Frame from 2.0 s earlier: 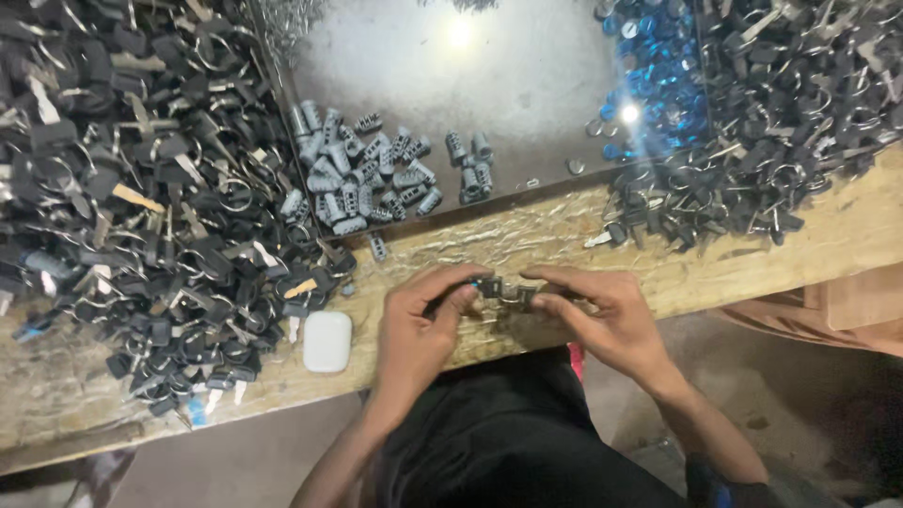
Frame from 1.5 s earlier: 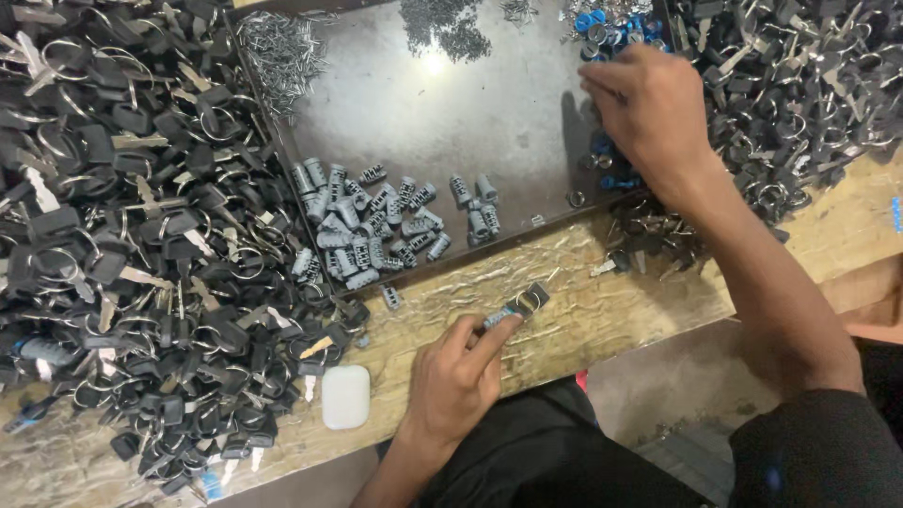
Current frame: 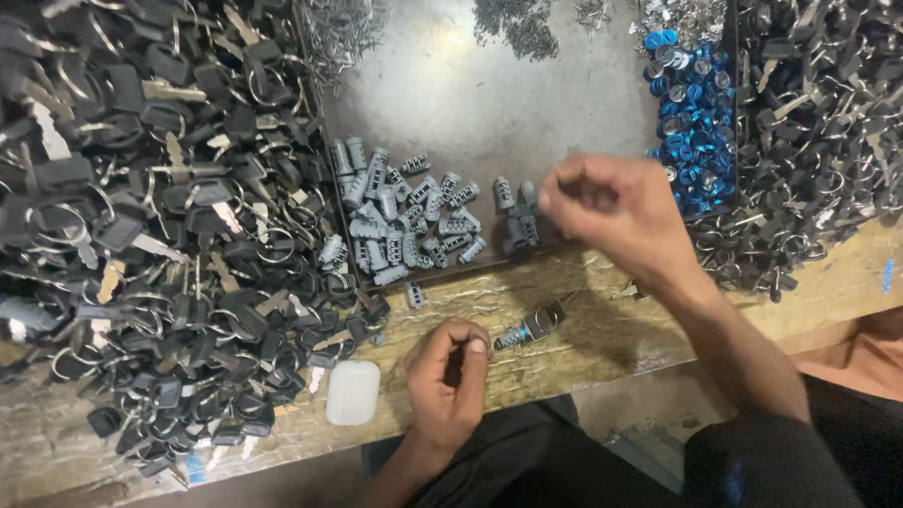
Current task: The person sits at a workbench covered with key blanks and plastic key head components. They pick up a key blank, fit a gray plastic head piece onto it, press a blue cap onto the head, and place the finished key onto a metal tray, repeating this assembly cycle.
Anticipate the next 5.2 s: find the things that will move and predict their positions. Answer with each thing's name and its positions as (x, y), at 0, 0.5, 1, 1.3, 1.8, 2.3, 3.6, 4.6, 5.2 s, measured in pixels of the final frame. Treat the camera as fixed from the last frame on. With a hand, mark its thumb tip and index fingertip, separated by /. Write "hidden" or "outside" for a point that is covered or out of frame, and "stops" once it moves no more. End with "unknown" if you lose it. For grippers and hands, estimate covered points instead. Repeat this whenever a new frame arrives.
gray slotted lock cylinder: (528, 193) (528, 193) (528, 193) (528, 193) (528, 193) (528, 193) (528, 193) (597, 248) (551, 364)
tiny metal lock part: hidden (528, 364) (515, 342) (491, 332) hidden hidden (511, 344) hidden hidden
left hand: (479, 337)/(484, 340) (514, 362)/(516, 363) (511, 353)/(510, 352) (497, 335)/(495, 338) (513, 340)/(508, 340) (494, 324)/(493, 323) (508, 346)/(518, 338) (500, 330)/(512, 342) (527, 352)/(527, 358)
right hand: (545, 208)/(543, 201) (548, 359)/(536, 363) (543, 339)/(536, 325) (588, 109)/(588, 94) (613, 71)/(611, 80) (614, 95)/(607, 101) (543, 360)/(533, 344) (599, 244)/(600, 219) (547, 364)/(552, 340)

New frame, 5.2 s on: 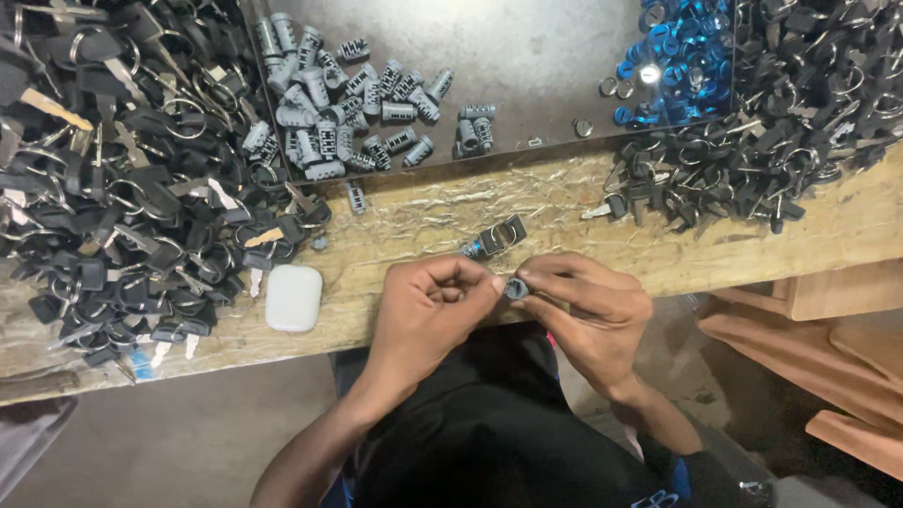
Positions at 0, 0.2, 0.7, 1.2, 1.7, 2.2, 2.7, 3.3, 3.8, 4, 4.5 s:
black keys on a ring with blue-capped lock cylinder: (497, 238) (497, 238) (497, 238) (497, 238) (497, 238) (497, 238) (497, 238) (531, 265) (493, 298) (490, 302) (471, 281)
gray slotted lock cylinder: (515, 289) (502, 291) (476, 296) (442, 264) (443, 257) (496, 361) (483, 313) (459, 305) stops
blue cylinder cap: hidden hidden hidden hidden (567, 96) (509, 349) (486, 310) (464, 305) stops
left hand: (498, 283)/(500, 291) (486, 292)/(482, 297) (474, 291)/(471, 285) (447, 273)/(445, 262) (449, 264)/(450, 254) (506, 345)/(499, 334) (490, 307)/(500, 303) (462, 306)/(474, 299) (456, 302)/(464, 290) (455, 309)/(464, 301) (448, 300)/(466, 302)
right hand: (522, 299)/(526, 272) (514, 301)/(514, 277) (490, 312)/(502, 290) (606, 109)/(590, 80) (579, 120)/(571, 95) (516, 355)/(517, 330) (497, 330)/(504, 309) (552, 284)/(550, 261) (488, 309)/(506, 312) (482, 312)/(499, 315) (465, 309)/(474, 293)

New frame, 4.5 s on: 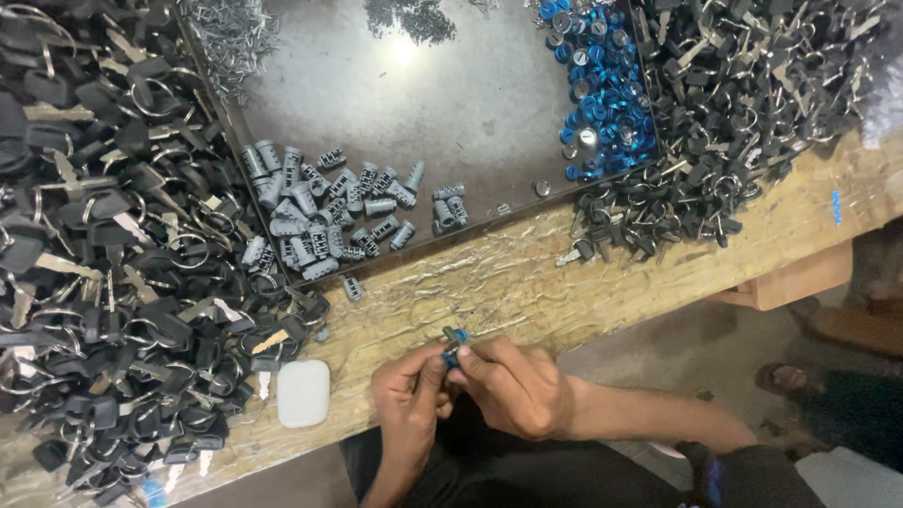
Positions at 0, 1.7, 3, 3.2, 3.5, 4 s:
black keys on a ring with blue-capped lock cylinder: (460, 343) (513, 332) hidden hidden hidden hidden
left hand: (439, 357)/(457, 355) outside (502, 342)/(494, 338) (499, 339)/(490, 337) (512, 357)/(506, 338) (466, 331)/(477, 330)
right hand: (458, 366)/(464, 350) (528, 308)/(524, 314) (573, 2)/(569, 1) (557, 10)/(553, 11) (527, 283)/(516, 274) (500, 245)/(482, 227)

